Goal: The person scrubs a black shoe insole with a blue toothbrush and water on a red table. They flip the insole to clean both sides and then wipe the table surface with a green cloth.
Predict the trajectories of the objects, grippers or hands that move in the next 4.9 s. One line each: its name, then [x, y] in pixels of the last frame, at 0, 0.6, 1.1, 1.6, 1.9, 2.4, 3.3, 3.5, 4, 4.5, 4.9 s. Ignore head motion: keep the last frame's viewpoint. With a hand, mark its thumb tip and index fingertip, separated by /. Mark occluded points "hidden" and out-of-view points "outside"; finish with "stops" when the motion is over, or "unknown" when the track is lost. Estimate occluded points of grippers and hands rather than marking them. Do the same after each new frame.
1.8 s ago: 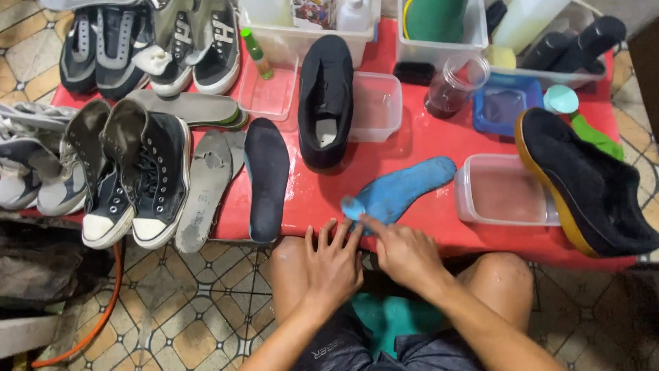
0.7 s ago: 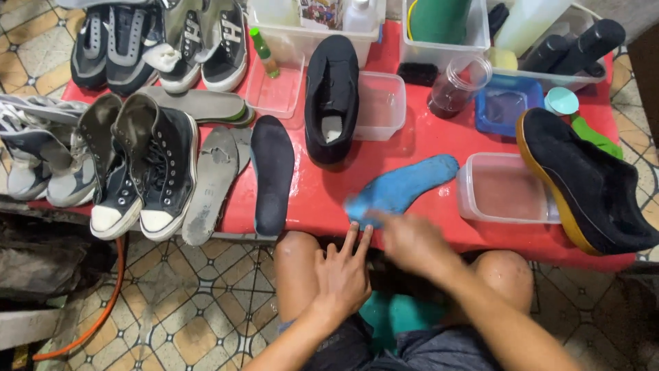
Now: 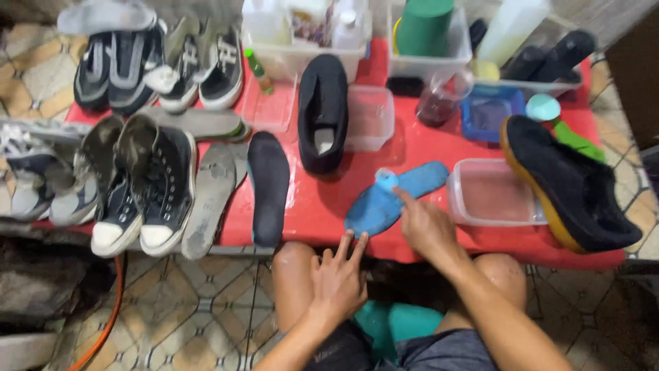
blue and black shoe insole: [393, 199] [384, 203] [383, 203] [381, 206] [384, 205] [384, 205] [384, 191] [382, 189] [381, 178] [385, 181] [387, 179]
blue scrub brush with white bristles: [398, 197] [379, 235] [371, 228] [391, 206] [401, 201] [504, 197] [383, 238] [400, 217] [416, 212] [402, 235] [406, 226]
left hand: [360, 270]/[364, 231] [365, 266]/[364, 231] [354, 266]/[362, 230] [354, 266]/[362, 230] [358, 270]/[363, 230] [364, 264]/[368, 215] [346, 230]/[349, 203] [347, 230]/[349, 202] [355, 208]/[368, 187] [360, 202]/[375, 186] [360, 203]/[374, 185]
right hand: [407, 211]/[395, 188] [390, 250]/[374, 223] [387, 237]/[365, 212] [402, 220]/[380, 196] [415, 218]/[401, 190] [520, 209]/[497, 185] [396, 256]/[383, 238] [409, 236]/[395, 218] [421, 222]/[410, 199] [408, 244]/[399, 231] [409, 240]/[402, 229]

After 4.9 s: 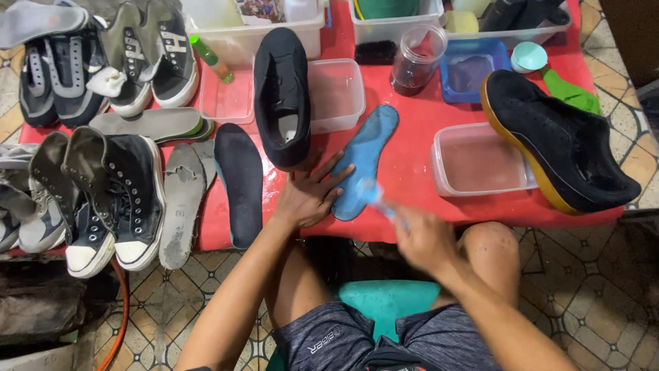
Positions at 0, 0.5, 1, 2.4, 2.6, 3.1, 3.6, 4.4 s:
blue and black shoe insole: [364, 162] [362, 162] [364, 162] [364, 168] [366, 170] [372, 180] [373, 173] [373, 174]
blue scrub brush with white bristles: [388, 210] [392, 203] [376, 228] [461, 185] [404, 197] [388, 206] [368, 229] [367, 241]
right hand: [392, 224]/[384, 213] [395, 219]/[387, 208] [386, 234]/[378, 224] [473, 201]/[456, 173] [415, 209]/[399, 188] [397, 221]/[383, 204] [380, 237]/[362, 222] [381, 247]/[365, 235]

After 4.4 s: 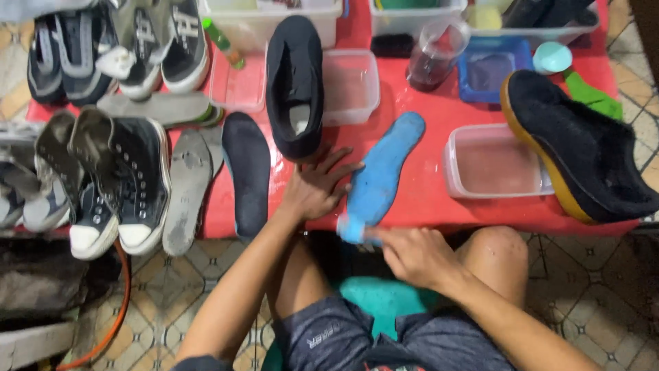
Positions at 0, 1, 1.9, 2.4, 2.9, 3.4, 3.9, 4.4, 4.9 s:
blue and black shoe insole: [383, 171] [385, 170] [376, 155] [374, 161] [379, 186] [363, 189] stops
blue scrub brush with white bristles: [374, 239] [392, 252] [388, 246] [388, 262] [508, 188] [466, 201] [401, 204] [373, 234] [410, 186]
left hand: [349, 188]/[358, 168] [351, 196]/[360, 170] [359, 190]/[355, 157] [353, 194]/[355, 158] [366, 226]/[369, 195] [356, 230]/[346, 188] [359, 224]/[341, 178] [355, 231]/[339, 177] [361, 228]/[338, 178]
right hand: [388, 246]/[372, 233] [405, 262]/[384, 246] [396, 250]/[386, 237] [405, 271]/[386, 248] [533, 206]/[516, 180] [471, 221]/[468, 206] [403, 226]/[409, 229] [394, 247]/[385, 235] [407, 201]/[416, 211]

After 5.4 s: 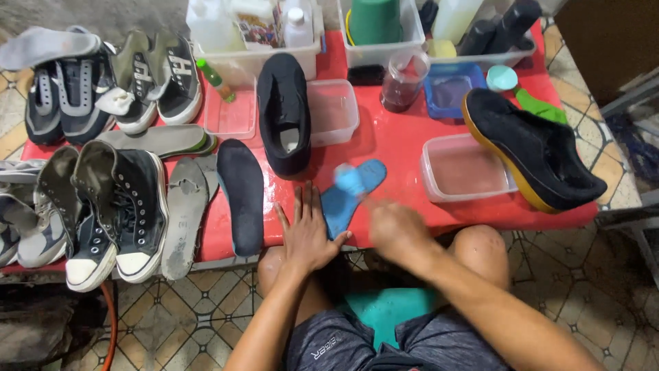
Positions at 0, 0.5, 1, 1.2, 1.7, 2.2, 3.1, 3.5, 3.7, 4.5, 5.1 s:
blue scrub brush with white bristles: [364, 198] [345, 210] [381, 214] [378, 202] [380, 224] [408, 189] [362, 201] [359, 210] [386, 191] [375, 222] [362, 205]
left hand: [352, 238]/[315, 192] [353, 239]/[315, 193] [350, 229]/[323, 194] stops
right hand: [375, 218]/[372, 218] [364, 229]/[356, 220] [384, 236]/[388, 234] [388, 229]/[390, 226] [394, 247]/[383, 230] [406, 218]/[403, 215] [374, 210]/[380, 209] [369, 224]/[376, 223] [393, 218]/[390, 201] [390, 244]/[381, 225] [378, 224]/[371, 212]

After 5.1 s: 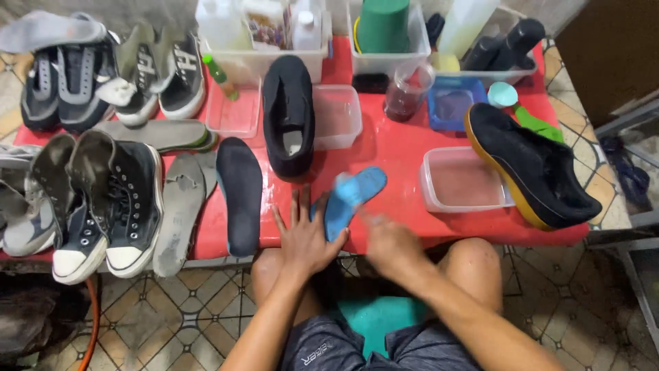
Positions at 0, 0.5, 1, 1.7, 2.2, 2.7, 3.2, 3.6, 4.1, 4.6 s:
blue and black shoe insole: [345, 204] [345, 209] [383, 215] [400, 237] [411, 260] [404, 268] [401, 273] [410, 282] [419, 278] [414, 260]
blue scrub brush with white bristles: [362, 211] [401, 212] [449, 227] [452, 243] [458, 239] [448, 249] [438, 258] [446, 247] [459, 237] [450, 221]
left hand: [348, 236]/[327, 199] [351, 234]/[329, 194] [375, 223]/[374, 216] [402, 260]/[397, 238] [406, 278]/[410, 256] [386, 259]/[386, 253] [390, 260]/[386, 265] [397, 272]/[399, 259] [407, 264]/[411, 263] [404, 244]/[410, 243]
right hand: [377, 232]/[371, 219] [410, 231]/[401, 204] [416, 239]/[423, 226] [417, 264]/[422, 248] [424, 266]/[430, 257] [418, 277]/[417, 265] [412, 282]/[413, 267] [421, 280]/[417, 265] [428, 267]/[430, 261] [423, 249]/[425, 245]

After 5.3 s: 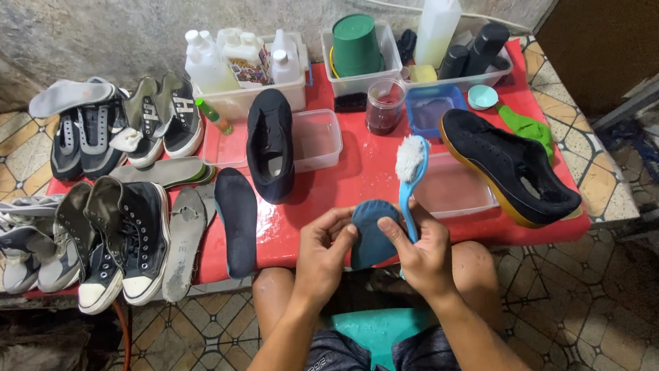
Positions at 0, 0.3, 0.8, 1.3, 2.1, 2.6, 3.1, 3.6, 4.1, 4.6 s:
blue and black shoe insole: [373, 234] [371, 228] [369, 233] [367, 233] [366, 235] [367, 233] [366, 234] [367, 236] [366, 241] [360, 204]
blue scrub brush with white bristles: [407, 195] [402, 190] [398, 194] [395, 196] [395, 200] [398, 198] [398, 200] [399, 200] [397, 200] [367, 207]
left hand: [356, 226]/[367, 211] [354, 218]/[363, 202] [351, 219]/[360, 207] [353, 218]/[361, 209] [353, 222]/[360, 213] [355, 220]/[362, 211] [352, 224]/[360, 214] [354, 221]/[362, 210] [343, 203]/[353, 205] [313, 204]/[329, 195]
right hand: [384, 219]/[390, 226] [382, 211]/[382, 210] [377, 216]/[376, 213] [374, 218]/[375, 215] [378, 223]/[379, 219] [381, 221]/[382, 218] [378, 222]/[379, 219] [377, 221]/[378, 218] [380, 223]/[382, 224] [355, 207]/[360, 203]

